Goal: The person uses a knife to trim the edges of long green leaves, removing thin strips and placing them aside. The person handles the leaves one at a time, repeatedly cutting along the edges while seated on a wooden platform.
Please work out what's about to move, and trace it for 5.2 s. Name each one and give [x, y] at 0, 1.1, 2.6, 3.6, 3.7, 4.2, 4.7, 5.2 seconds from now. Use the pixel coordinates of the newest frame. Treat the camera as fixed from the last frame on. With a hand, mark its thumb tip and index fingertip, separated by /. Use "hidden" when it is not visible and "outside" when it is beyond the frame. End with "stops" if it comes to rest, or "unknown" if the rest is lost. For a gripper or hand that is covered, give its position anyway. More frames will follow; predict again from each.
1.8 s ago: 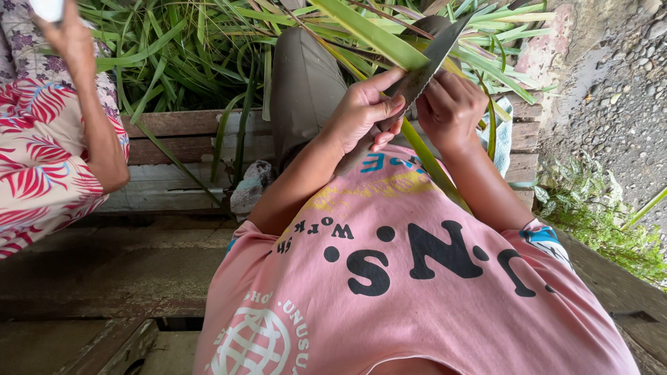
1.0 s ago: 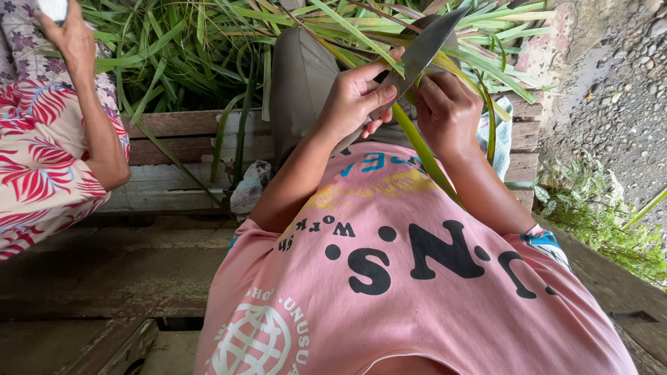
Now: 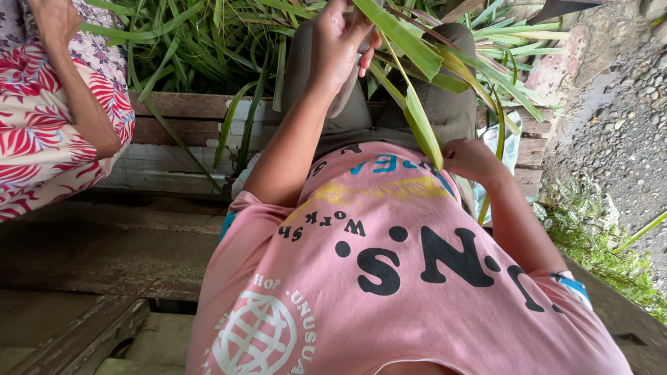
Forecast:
large knife with wooden handle: [362, 33] [397, 69] [420, 59] [415, 58] [416, 63] [410, 61] [369, 36] [407, 62]
long green leaf with yellow midrib: [384, 23] [397, 41] [402, 53] [401, 36] [404, 39] [399, 35] [365, 23] [389, 27]
left hand: [373, 13]/[375, 6] [396, 74]/[409, 50] [409, 79]/[417, 46] [404, 75]/[409, 39] [408, 78]/[413, 43] [403, 75]/[404, 36] [370, 51]/[361, 12] [404, 79]/[403, 38]
right hand: [435, 162]/[442, 166] [445, 95]/[433, 95] [431, 73]/[430, 82] [430, 54]/[429, 67] [429, 52]/[431, 64] [442, 64]/[437, 64] [453, 75]/[450, 75] [437, 59]/[423, 56]

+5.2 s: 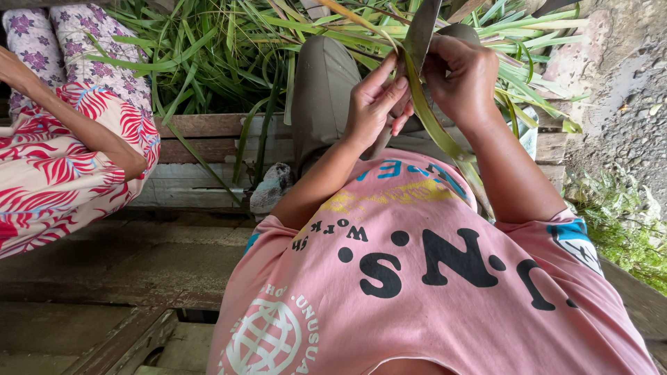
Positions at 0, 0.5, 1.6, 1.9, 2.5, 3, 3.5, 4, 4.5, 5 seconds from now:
large knife with wooden handle: [406, 68] [353, 48] [271, 83] [413, 79] [255, 28] [414, 80] [380, 57] [411, 88] [426, 102] [409, 85]
long green leaf with yellow midrib: [386, 36] [348, 35] [393, 35] [376, 42] [361, 45] [388, 43] [396, 65] [412, 30] [412, 45] [401, 41]
left hand: [404, 85]/[400, 45] [354, 59]/[339, 27] [262, 101]/[272, 65] [397, 97]/[397, 47] [262, 34]/[232, 3] [411, 89]/[410, 47] [382, 62]/[377, 22] [410, 102]/[414, 90] [423, 114]/[427, 67] [406, 95]/[406, 45]
right hand: [436, 62]/[422, 61] [455, 63]/[451, 68] [587, 21]/[568, 33] [448, 57]/[442, 62] [523, 106]/[522, 100] [434, 96]/[430, 95] [437, 103]/[431, 84] [439, 87]/[443, 95] [439, 88]/[438, 98] [440, 103]/[435, 103]

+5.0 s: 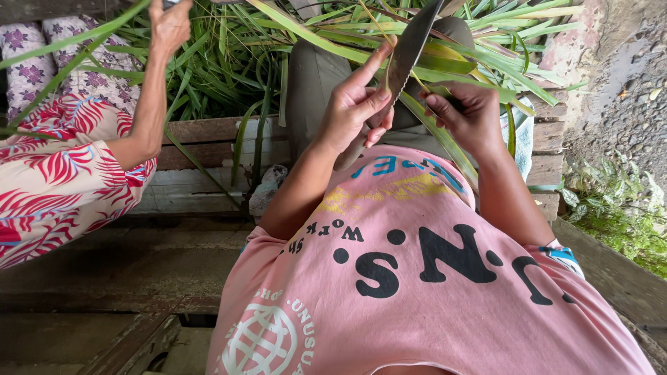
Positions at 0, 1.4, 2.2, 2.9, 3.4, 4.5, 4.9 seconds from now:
large knife with wooden handle: [394, 81] [362, 61] [411, 88] [407, 81] [367, 60] [358, 55] [365, 54]
left hand: [391, 91]/[388, 40] [363, 74]/[352, 25] [406, 101]/[408, 56] [403, 96]/[403, 51] [371, 71]/[358, 25] [357, 65]/[343, 18] [364, 71]/[348, 24]
right hand: [427, 97]/[423, 97] [437, 103]/[431, 99] [422, 73]/[415, 86] [438, 93]/[428, 94] [441, 98]/[433, 99] [453, 93]/[446, 94] [447, 86]/[440, 82]

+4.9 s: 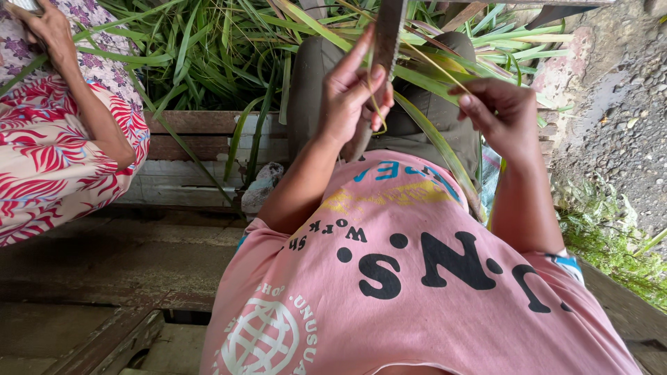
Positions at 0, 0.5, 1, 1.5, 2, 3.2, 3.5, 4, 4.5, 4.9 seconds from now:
large knife with wooden handle: [384, 57] [402, 70] [371, 56] [331, 37] [294, 31] [388, 63] [309, 37] [339, 52] [408, 96] [370, 72]
long green leaf with yellow midrib: [404, 44] [394, 32] [386, 35] [351, 20] [356, 34] [389, 35] [361, 44] [376, 52] [387, 49] [387, 60]
left hand: [381, 74]/[370, 26] [396, 88]/[394, 38] [368, 69]/[362, 18] [329, 40]/[317, 0] [288, 15]/[285, 9] [381, 77]/[379, 32] [308, 46]/[296, 4] [338, 65]/[324, 14] [402, 106]/[408, 57] [370, 80]/[366, 37]
right hand: [459, 96]/[451, 91] [427, 55]/[424, 68] [424, 68]/[416, 76] [424, 78]/[417, 84] [458, 87]/[450, 92] [433, 70]/[429, 78] [458, 95]/[457, 96] [454, 99]/[454, 101] [437, 90]/[432, 96] [426, 93]/[424, 70]

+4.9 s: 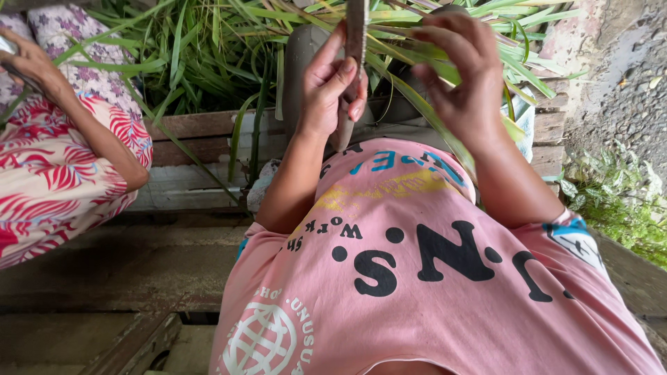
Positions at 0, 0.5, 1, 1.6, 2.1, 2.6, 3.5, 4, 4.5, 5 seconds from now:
large knife with wooden handle: [354, 57] [357, 45] [347, 23] [345, 54] [311, 49] [349, 56] [385, 62] [390, 79] stops
long green leaf with yellow midrib: [370, 44] [369, 46] [368, 45] [366, 45] [371, 44] [482, 8] hidden hidden hidden hidden
long green leaf with yellow midrib: hidden hidden hidden hidden hidden hidden [344, 19] [381, 15] [384, 17] [401, 14]
left hand: [354, 67]/[346, 21] [358, 64]/[349, 22] [337, 57]/[319, 37] [345, 52]/[335, 10] [304, 34]/[308, 37] [351, 65]/[354, 34] [381, 73]/[391, 42] [381, 96]/[387, 54] [381, 96]/[389, 58] [380, 87]/[390, 52]
right hand: [409, 76]/[406, 51] [261, 301]/[252, 353] [470, 13]/[360, 15] [420, 92]/[416, 94] [457, 97]/[450, 103] outside/[658, 22] [432, 73]/[414, 87] [406, 49]/[406, 70] [416, 43]/[419, 71] [425, 56]/[431, 87]

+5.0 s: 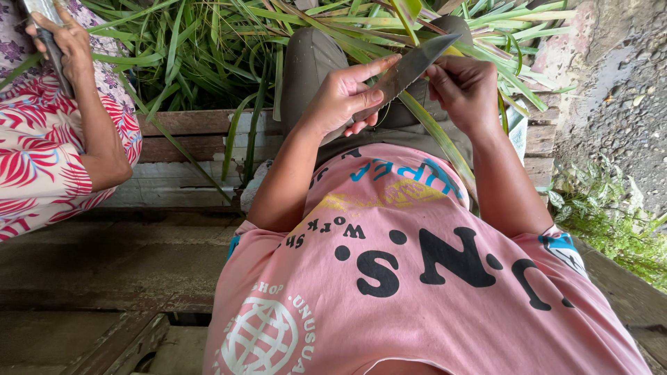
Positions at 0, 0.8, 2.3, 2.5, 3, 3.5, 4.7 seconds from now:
large knife with wooden handle: [394, 81] [380, 58] [335, 43] [299, 32] [313, 44] [406, 70] [298, 10]
long green leaf with yellow midrib: [406, 21] [390, 28] [373, 31] [372, 25] [435, 19] [387, 14] outside
left hand: [383, 92]/[393, 58] [376, 71]/[377, 33] [339, 29]/[343, 5] [306, 18]/[298, 29] [304, 62]/[304, 26] [404, 75]/[406, 27] outside
right hand: [428, 64]/[432, 94] [444, 90]/[437, 94] [435, 80]/[426, 85] [453, 85]/[444, 84] [466, 57]/[452, 63] [436, 63]/[417, 64] [458, 60]/[452, 66]

